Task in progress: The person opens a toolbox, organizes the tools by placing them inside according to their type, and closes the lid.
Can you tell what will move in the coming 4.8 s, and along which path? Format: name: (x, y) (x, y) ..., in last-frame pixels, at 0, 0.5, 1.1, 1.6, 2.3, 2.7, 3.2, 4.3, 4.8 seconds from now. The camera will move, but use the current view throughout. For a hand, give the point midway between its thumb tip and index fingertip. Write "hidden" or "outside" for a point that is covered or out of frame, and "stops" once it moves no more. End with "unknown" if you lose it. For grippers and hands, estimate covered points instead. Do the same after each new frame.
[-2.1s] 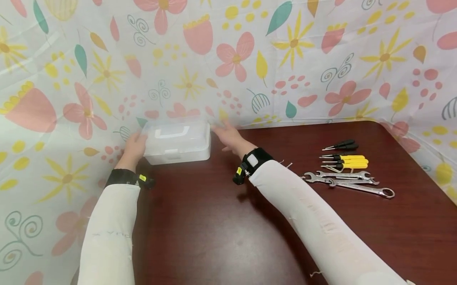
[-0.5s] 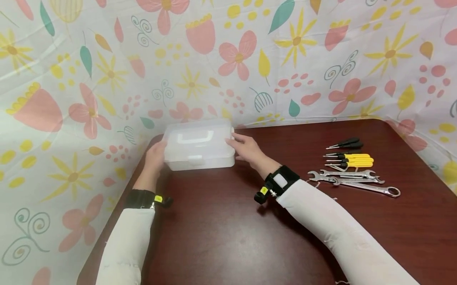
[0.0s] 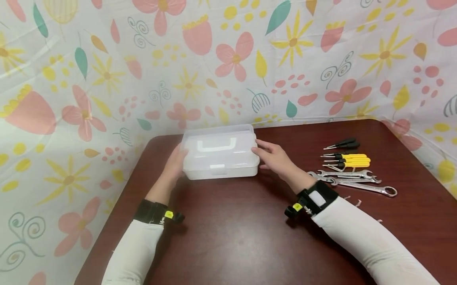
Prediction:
white plastic toolbox with clear lid: (221, 153) (242, 160) (249, 161) stops
left hand: (192, 144) (213, 148) (218, 147) stops
right hand: (260, 144) (285, 150) (292, 153) (287, 161) (260, 188) (260, 185) stops

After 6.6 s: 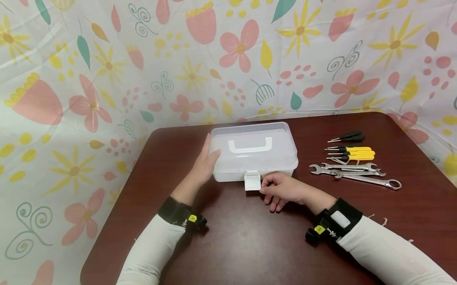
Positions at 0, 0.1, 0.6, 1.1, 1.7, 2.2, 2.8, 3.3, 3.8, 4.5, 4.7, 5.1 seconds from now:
right hand: (269, 193) (268, 193) (268, 193) (268, 193) (269, 189) (279, 171) (292, 153) stops

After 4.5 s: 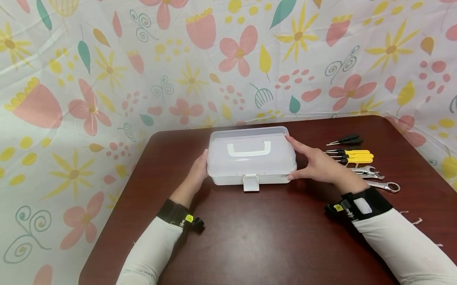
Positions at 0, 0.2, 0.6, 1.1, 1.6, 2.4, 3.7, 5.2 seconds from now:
white plastic toolbox with clear lid: (252, 157) (251, 157) (251, 157) (251, 157) (250, 159) (252, 160) (258, 164) (259, 166)
left hand: (217, 149) (217, 149) (217, 149) (216, 149) (214, 149) (220, 153) (223, 161) (224, 159)
right hand: (294, 156) (294, 156) (293, 156) (291, 159) (293, 153) (297, 146) (315, 127) (302, 121)

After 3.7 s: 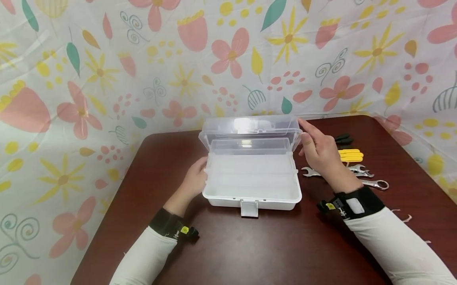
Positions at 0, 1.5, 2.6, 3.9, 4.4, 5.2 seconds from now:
black-handled screwdriver: (341, 138) (341, 138) (341, 138) (341, 138) (341, 138) (327, 135)
left hand: (217, 162) (217, 160) (215, 161) (215, 153) stops
right hand: (306, 127) (294, 122) (286, 137) (316, 126) (335, 135) (342, 136)

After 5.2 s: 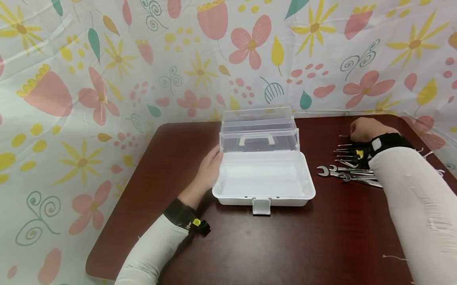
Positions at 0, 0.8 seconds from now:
black-handled screwdriver: (353, 136) (316, 96)
right hand: (365, 136) (326, 99)

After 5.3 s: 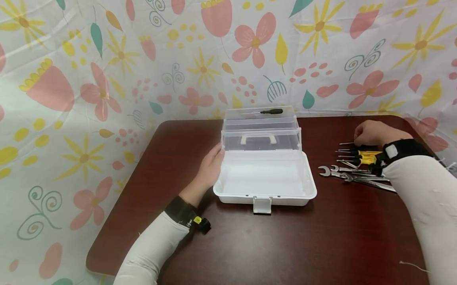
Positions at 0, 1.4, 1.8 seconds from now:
black-handled screwdriver: (358, 143) (353, 132) (330, 108)
right hand: (364, 143) (361, 134) (338, 109)

